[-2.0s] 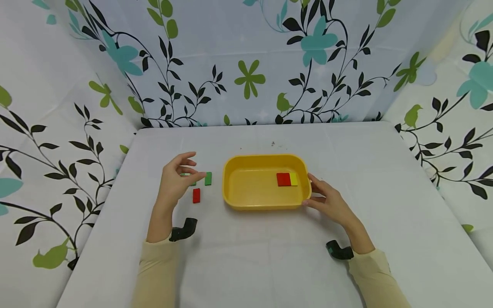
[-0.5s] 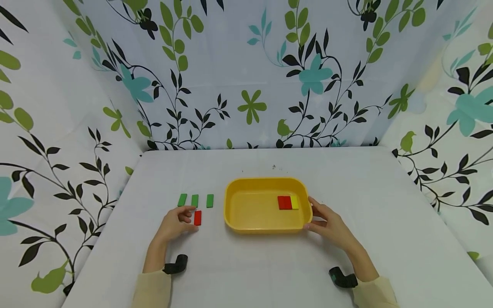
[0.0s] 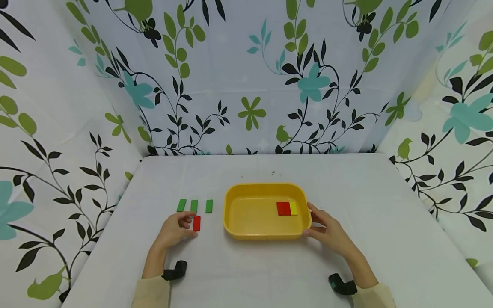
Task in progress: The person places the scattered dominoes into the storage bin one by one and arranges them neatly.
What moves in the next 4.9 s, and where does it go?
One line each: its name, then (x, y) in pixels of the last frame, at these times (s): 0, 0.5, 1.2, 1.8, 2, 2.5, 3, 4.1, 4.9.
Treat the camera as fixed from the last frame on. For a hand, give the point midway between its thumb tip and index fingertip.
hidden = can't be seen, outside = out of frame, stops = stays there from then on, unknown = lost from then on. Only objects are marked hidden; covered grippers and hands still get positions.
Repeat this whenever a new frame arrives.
red domino: (196, 223) (197, 223) (197, 222) (193, 213) (197, 205) (222, 186) (253, 187) (276, 197) (273, 204)
left hand: (193, 225) (193, 224) (192, 223) (190, 213) (194, 204) (219, 187) (249, 187) (273, 198) (270, 205)

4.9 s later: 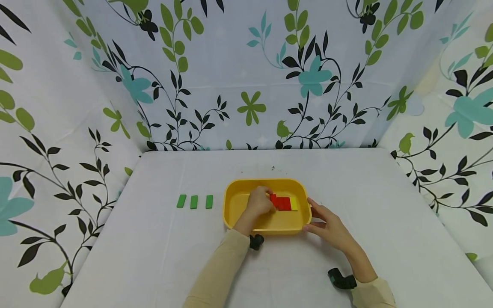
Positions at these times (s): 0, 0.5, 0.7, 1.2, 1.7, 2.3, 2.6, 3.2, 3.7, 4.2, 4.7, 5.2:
left hand: (270, 201) (269, 203) (269, 202) (270, 203) (270, 203) (269, 201) (274, 200) (256, 195) (193, 178) (171, 187) (176, 197) (177, 200)

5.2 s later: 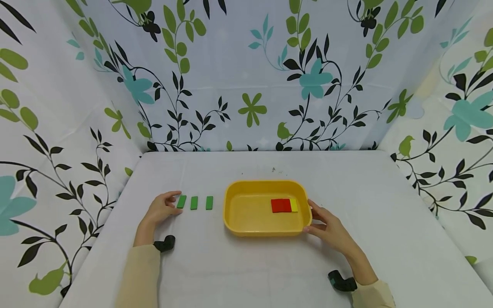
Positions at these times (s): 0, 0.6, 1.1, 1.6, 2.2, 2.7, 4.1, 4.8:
green domino: (182, 202) (181, 203) (177, 201) (178, 195) (197, 183) (233, 180) (268, 201) (269, 206)
left hand: (178, 201) (179, 203) (175, 201) (175, 196) (193, 184) (229, 180) (264, 202) (264, 206)

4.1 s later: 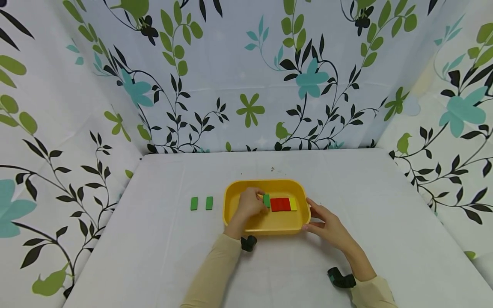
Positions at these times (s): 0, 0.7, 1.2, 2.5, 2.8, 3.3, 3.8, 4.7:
left hand: (263, 201) (263, 205) (263, 204) (263, 203) (267, 201) (236, 184) (193, 180) (189, 200)

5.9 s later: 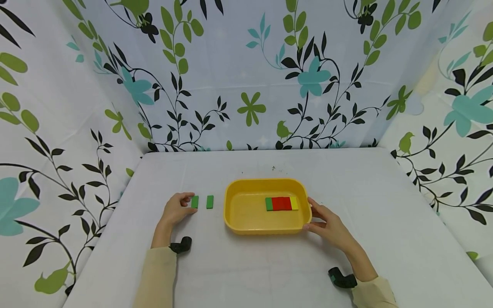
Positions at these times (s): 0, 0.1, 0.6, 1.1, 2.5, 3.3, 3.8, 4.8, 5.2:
green domino: (195, 202) (194, 202) (192, 198) (199, 182) (266, 191) (263, 201) (263, 204) stops
left hand: (191, 202) (191, 202) (189, 199) (196, 183) (262, 192) (259, 201) stops

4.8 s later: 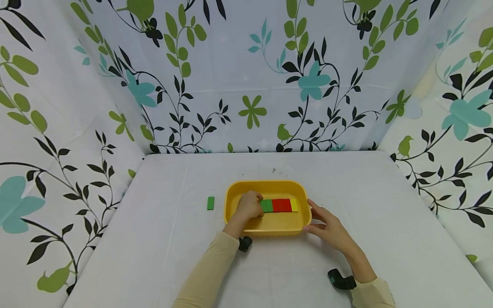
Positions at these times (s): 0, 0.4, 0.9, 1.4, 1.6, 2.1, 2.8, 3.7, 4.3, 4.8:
green domino: (210, 203) (210, 203) (210, 203) (210, 203) (210, 203) (210, 203) (210, 203) (210, 203) (210, 201) (210, 185)
left hand: (260, 205) (259, 204) (259, 199) (235, 178) (216, 175) (199, 186) (205, 199) (207, 202) (207, 202) (208, 186)

